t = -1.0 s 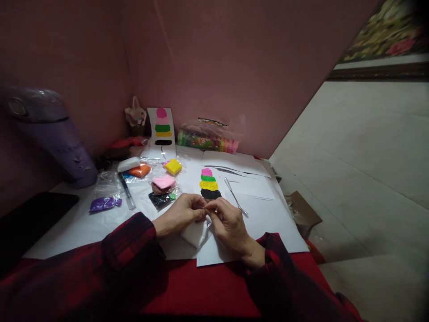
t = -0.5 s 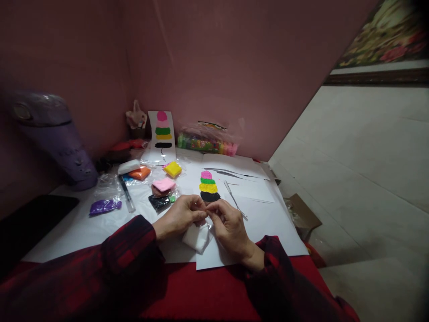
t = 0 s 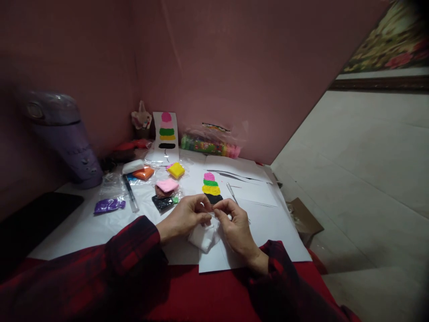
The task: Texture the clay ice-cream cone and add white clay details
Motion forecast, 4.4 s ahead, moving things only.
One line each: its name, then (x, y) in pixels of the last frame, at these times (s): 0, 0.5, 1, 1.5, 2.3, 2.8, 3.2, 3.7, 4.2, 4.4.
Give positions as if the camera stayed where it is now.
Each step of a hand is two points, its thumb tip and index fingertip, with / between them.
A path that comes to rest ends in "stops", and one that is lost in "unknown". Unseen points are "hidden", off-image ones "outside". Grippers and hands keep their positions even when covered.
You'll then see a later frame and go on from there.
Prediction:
white clay in clear plastic bag: (203, 235) (204, 235) (204, 235) (202, 235) (203, 217) (206, 211) (209, 212) (210, 220) stops
left hand: (212, 218)/(209, 213) (208, 216)/(209, 212) (211, 213)/(207, 212) (211, 212)/(207, 212) (212, 211)/(210, 205) (204, 203)/(207, 198) (209, 202)/(205, 209) (214, 205)/(208, 219) (212, 210)/(210, 219) (212, 209)/(210, 218)

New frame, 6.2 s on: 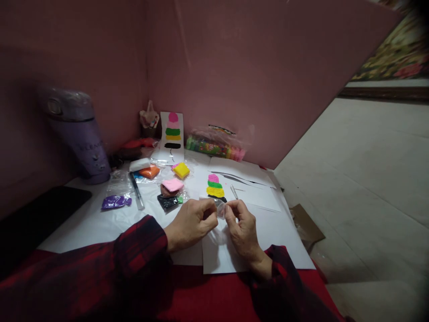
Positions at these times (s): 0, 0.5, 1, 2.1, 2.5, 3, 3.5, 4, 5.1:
white clay in clear plastic bag: (219, 217) (217, 213) (208, 202) (210, 207) (210, 206) (208, 205) (202, 197) (209, 204) (208, 220)
left hand: (213, 215)/(211, 222) (213, 215)/(210, 221) (211, 221)/(210, 225) (216, 197)/(208, 203) (216, 196)/(207, 202) (216, 194)/(207, 199) (209, 188)/(201, 192) (216, 204)/(205, 198) (220, 205)/(215, 208)
right hand: (227, 207)/(225, 211) (223, 217)/(213, 214) (220, 217)/(209, 215) (218, 210)/(213, 204) (216, 213)/(213, 204) (217, 211)/(212, 208) (231, 196)/(214, 199) (222, 205)/(226, 206) (220, 210)/(222, 216)

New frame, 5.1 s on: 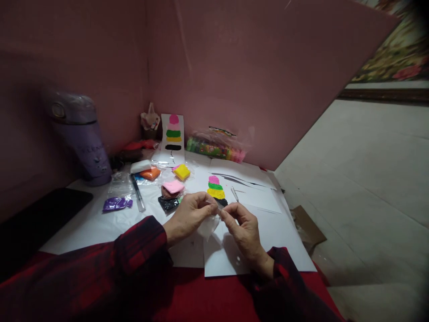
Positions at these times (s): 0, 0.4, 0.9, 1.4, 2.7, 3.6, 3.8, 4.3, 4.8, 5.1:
white clay in clear plastic bag: (208, 222) (210, 218) (209, 224) (209, 219) (159, 163) (150, 189) stops
small piece of white clay: hidden hidden hidden hidden (235, 201) (214, 212) (216, 208) (220, 213) stops
left hand: (220, 207)/(216, 210) (218, 203)/(214, 205) (221, 207)/(217, 211) (217, 199)/(214, 207) (167, 165)/(165, 156) (228, 220)/(214, 214) (227, 211)/(215, 209) (227, 214)/(220, 210) (228, 213)/(216, 212) (228, 212)/(216, 214)
right hand: (221, 212)/(223, 218) (223, 210)/(226, 216) (220, 212)/(222, 219) (222, 209)/(223, 218) (239, 193)/(229, 193) (216, 219)/(214, 217) (221, 212)/(219, 213) (222, 208)/(218, 211) (220, 210)/(220, 211) (220, 210)/(221, 214)

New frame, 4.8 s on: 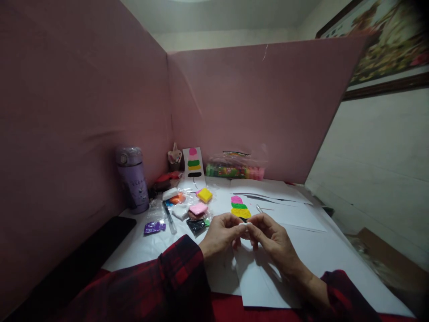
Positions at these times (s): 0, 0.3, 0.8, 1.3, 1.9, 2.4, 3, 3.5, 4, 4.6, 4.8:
small piece of white clay: (244, 224) (245, 227) (245, 226) (245, 223) (244, 223) (232, 211) (234, 218) (246, 220) stops
left hand: (254, 224)/(244, 228) (255, 224)/(244, 230) (255, 228)/(248, 226) (252, 221)/(244, 227) (253, 223)/(245, 228) (233, 209)/(231, 215) (233, 217)/(232, 224) (250, 218)/(246, 220) (248, 216)/(243, 214) (253, 217)/(248, 219) (255, 218)/(248, 225)
right hand: (246, 224)/(248, 226) (247, 225)/(249, 230) (248, 222)/(247, 226) (246, 226)/(250, 228) (246, 229)/(245, 222) (267, 208)/(266, 217) (262, 218)/(259, 225) (247, 225)/(245, 220) (248, 216)/(250, 220) (247, 221)/(247, 219) (246, 224)/(246, 220)

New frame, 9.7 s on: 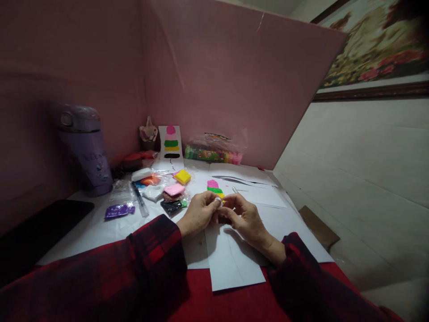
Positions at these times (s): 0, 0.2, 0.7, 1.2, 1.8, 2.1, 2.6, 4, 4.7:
left hand: (228, 200)/(221, 206) (230, 200)/(222, 203) (227, 203)/(221, 201) (220, 196)/(216, 196) (226, 202)/(221, 206) (229, 202)/(223, 204) (222, 200)/(222, 199) (227, 201)/(227, 198) (228, 203)/(222, 199)
right hand: (222, 207)/(223, 203) (221, 208)/(223, 205) (223, 205)/(224, 207) (228, 198)/(232, 201) (225, 205)/(225, 204) (225, 206)/(224, 207) (222, 207)/(223, 210) (225, 206)/(223, 208) (227, 208)/(222, 210)

